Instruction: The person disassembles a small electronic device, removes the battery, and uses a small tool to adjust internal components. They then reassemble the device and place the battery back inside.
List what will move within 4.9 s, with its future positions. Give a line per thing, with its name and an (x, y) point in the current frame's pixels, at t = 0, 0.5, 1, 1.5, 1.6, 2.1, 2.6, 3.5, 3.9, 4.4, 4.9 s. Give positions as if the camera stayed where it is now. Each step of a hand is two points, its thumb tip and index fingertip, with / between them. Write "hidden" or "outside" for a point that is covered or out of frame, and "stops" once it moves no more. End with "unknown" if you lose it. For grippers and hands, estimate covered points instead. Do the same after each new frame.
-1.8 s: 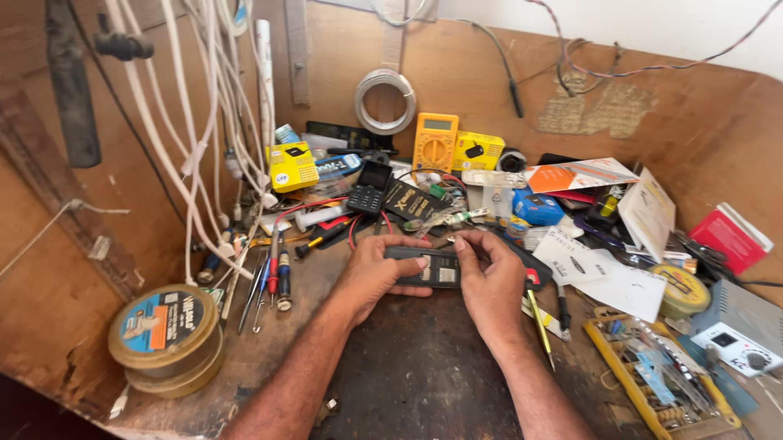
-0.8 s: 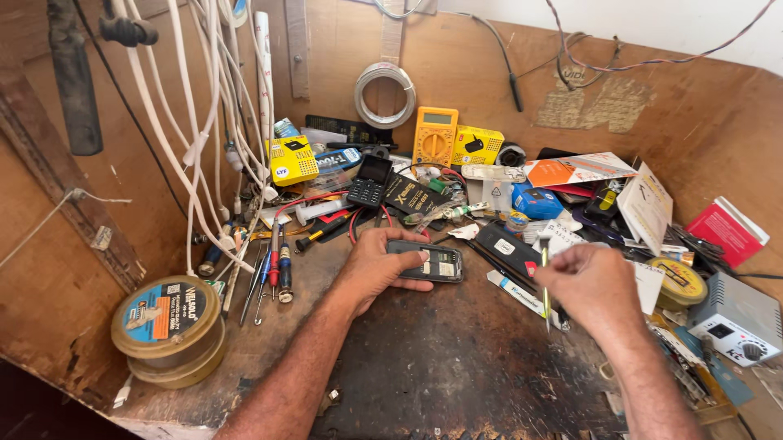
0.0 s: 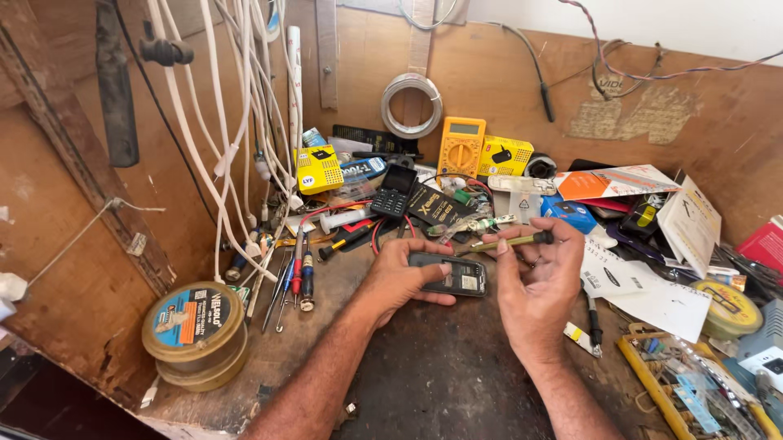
yellow-green precision screwdriver: (504, 243) (497, 250) (485, 253) (470, 249) (471, 248) (468, 250) (468, 247) (460, 253) (459, 252) (459, 248) (464, 248)
right hand: (503, 244)/(536, 220) (492, 253)/(518, 222) (485, 253)/(505, 229) (473, 243)/(489, 232) (475, 238)/(496, 231) (471, 247)/(493, 235) (470, 250)/(480, 231) (469, 247)/(487, 245) (467, 243)/(483, 239) (469, 247)/(481, 238) (471, 249)/(477, 239)

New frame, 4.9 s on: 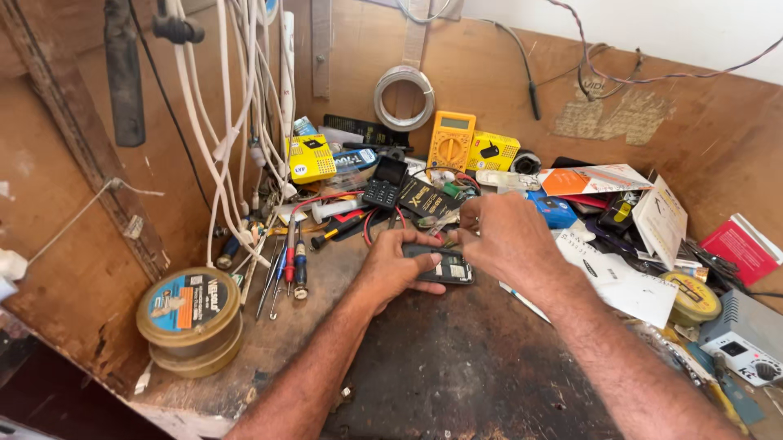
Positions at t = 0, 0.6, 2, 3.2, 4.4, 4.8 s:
dark grey mobile phone with open back: (438, 265) (412, 217) (415, 230) (417, 233) (441, 272) (436, 275)
yellow-green precision screwdriver: (455, 237) (546, 211) (498, 257) (481, 267) (502, 245) (466, 251)
left hand: (438, 257)/(440, 245) (401, 217)/(408, 212) (424, 229)/(422, 224) (416, 226)/(427, 220) (433, 269)/(431, 237) (437, 272)/(431, 236)
right hand: (459, 240)/(465, 231) (528, 207)/(532, 205) (483, 262)/(486, 260) (462, 274)/(473, 276) (483, 246)/(480, 244) (450, 256)/(461, 254)

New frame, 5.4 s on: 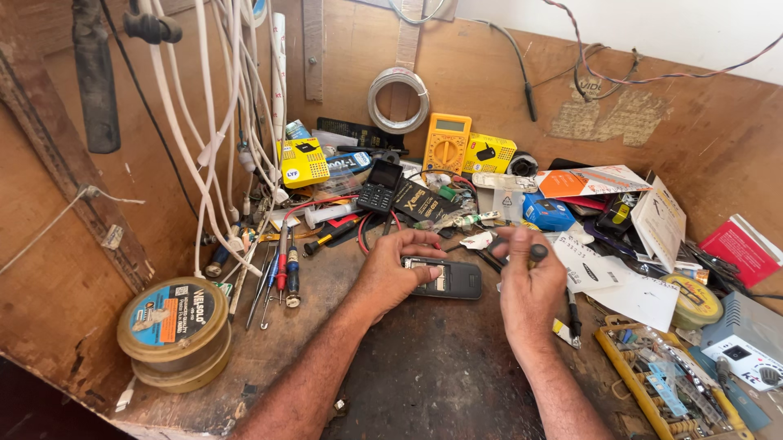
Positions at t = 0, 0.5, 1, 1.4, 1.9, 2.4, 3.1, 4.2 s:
yellow-green precision screwdriver: (522, 255) (523, 243) (502, 255) (492, 256) (483, 256) (479, 257) (467, 244) (462, 236)
right hand: (514, 228)/(497, 234) (517, 236)/(506, 224) (495, 247)/(517, 217) (485, 253)/(505, 223) (480, 253)/(497, 228) (476, 256)/(493, 229) (456, 242)/(471, 225) (450, 243)/(462, 214)

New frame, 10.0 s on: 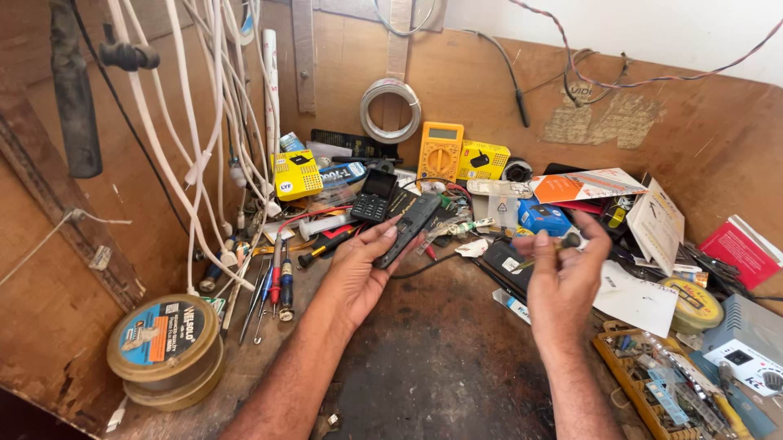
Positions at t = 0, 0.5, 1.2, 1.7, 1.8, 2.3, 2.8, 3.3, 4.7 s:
dark grey mobile phone with open back: (406, 231) (408, 233) (407, 247) (419, 247) (422, 251) (423, 253) (424, 249) (417, 248) (425, 257)
yellow-green precision screwdriver: (547, 251) (534, 269) (532, 268) (531, 269) (526, 271) (513, 269) (498, 260) (469, 286) (510, 260)
thin black tweezers: (499, 281) (495, 272) (475, 287) stops
left hand: (391, 230)/(404, 218) (401, 231)/(408, 226) (408, 234)/(410, 225) (415, 245)/(424, 231) (422, 254)/(428, 238) (423, 258)/(429, 240) (428, 258)/(431, 239) (422, 256)/(426, 236) (428, 259)/(413, 242)
right hand: (546, 234)/(570, 215) (507, 266)/(523, 266) (501, 272)/(518, 269) (505, 272)/(520, 267) (499, 273)/(515, 263) (496, 276)/(508, 269) (482, 265)/(490, 257) (454, 297)/(467, 293) (486, 260)/(489, 261)

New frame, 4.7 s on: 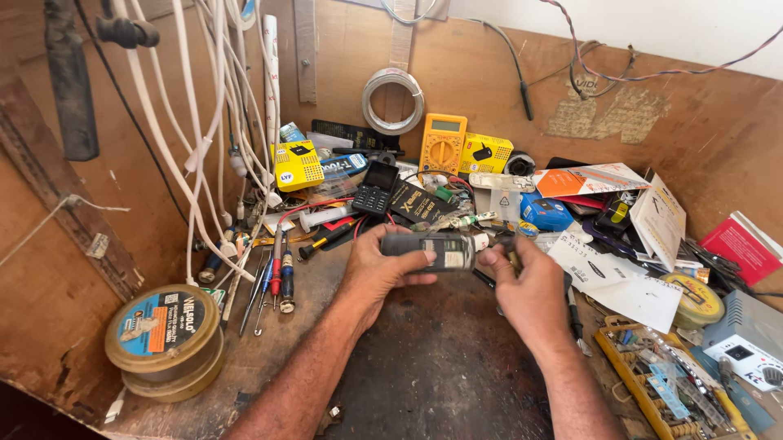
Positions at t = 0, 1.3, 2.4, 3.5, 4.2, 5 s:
dark grey mobile phone with open back: (427, 252) (436, 290) (437, 288) (438, 289) (428, 281) (422, 275)
yellow-green precision screwdriver: (511, 255) (493, 257) (491, 261) (489, 259) (509, 233) (505, 237)
left hand: (430, 254)/(414, 236) (453, 284)/(457, 268) (450, 280)/(452, 265) (453, 294)/(457, 273) (440, 276)/(444, 260) (431, 271)/(438, 241)
right hand: (487, 255)/(490, 256) (472, 256)/(468, 260) (471, 255)/(463, 252) (469, 254)/(463, 256) (509, 232)/(511, 225) (504, 232)/(525, 224)

